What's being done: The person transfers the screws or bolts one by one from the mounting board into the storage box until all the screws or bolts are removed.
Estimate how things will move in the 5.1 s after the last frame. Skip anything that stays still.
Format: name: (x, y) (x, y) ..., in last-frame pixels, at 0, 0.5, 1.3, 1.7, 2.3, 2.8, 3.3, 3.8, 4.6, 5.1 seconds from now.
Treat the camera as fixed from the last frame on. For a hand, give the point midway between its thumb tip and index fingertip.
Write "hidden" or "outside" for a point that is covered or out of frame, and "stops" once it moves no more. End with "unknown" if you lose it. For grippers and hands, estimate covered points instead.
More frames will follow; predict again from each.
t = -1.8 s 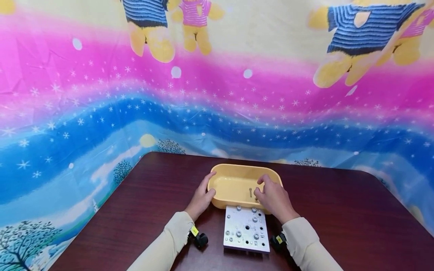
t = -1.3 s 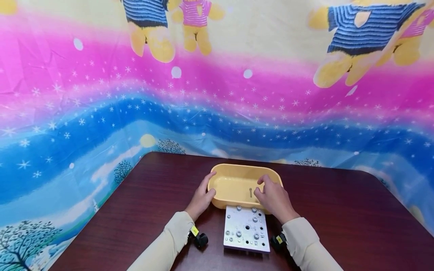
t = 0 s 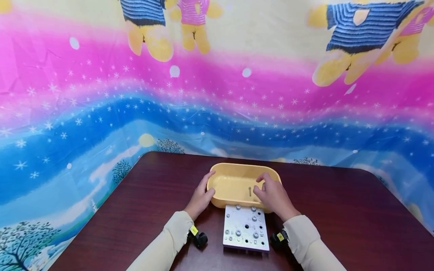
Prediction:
right hand: (259, 185) (252, 186) (236, 232) (235, 241) (236, 241) (236, 239) (236, 238) (237, 236) stops

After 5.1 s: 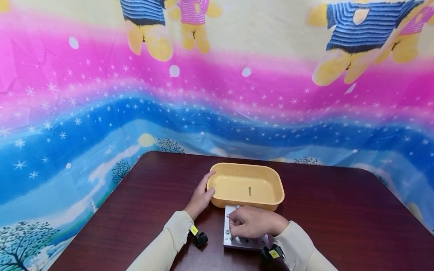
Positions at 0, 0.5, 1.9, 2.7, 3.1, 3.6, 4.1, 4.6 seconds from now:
small silver bolt: (232, 239) (232, 238) (231, 237) (233, 211) (246, 192) (255, 186) hidden hidden
right hand: (237, 233) (238, 232) (239, 229) (241, 207) (255, 191) (264, 186) (260, 190) (259, 188)

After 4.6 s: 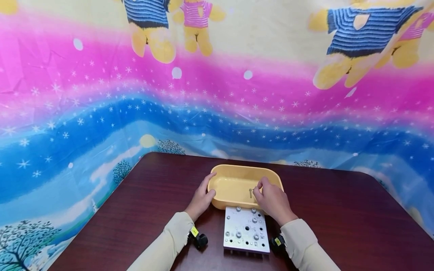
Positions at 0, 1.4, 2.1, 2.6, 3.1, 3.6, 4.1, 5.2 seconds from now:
right hand: (260, 190) (257, 188) (244, 200) (230, 226) (227, 237) (227, 239) (227, 239) (227, 233)

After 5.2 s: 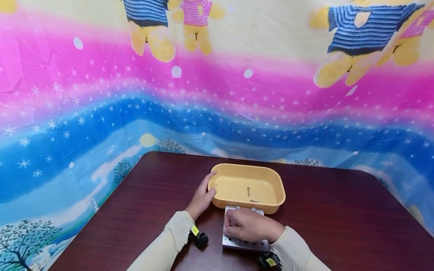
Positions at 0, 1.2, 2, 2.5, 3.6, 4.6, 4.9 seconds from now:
small silver bolt: hidden hidden (225, 232) (225, 229) (237, 206) (242, 201) (244, 194)
right hand: (228, 232) (228, 231) (227, 230) (227, 225) (239, 205) (246, 199) (247, 191)

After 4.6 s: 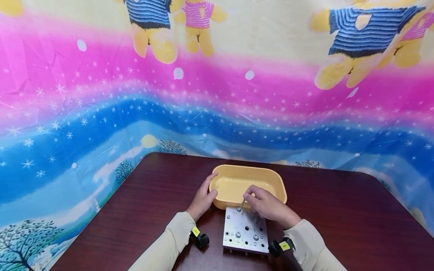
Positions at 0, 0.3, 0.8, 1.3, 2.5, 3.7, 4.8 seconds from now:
small silver bolt: (243, 202) (245, 195) (254, 187) hidden hidden hidden hidden
right hand: (247, 200) (248, 193) (259, 184) (254, 194) stops

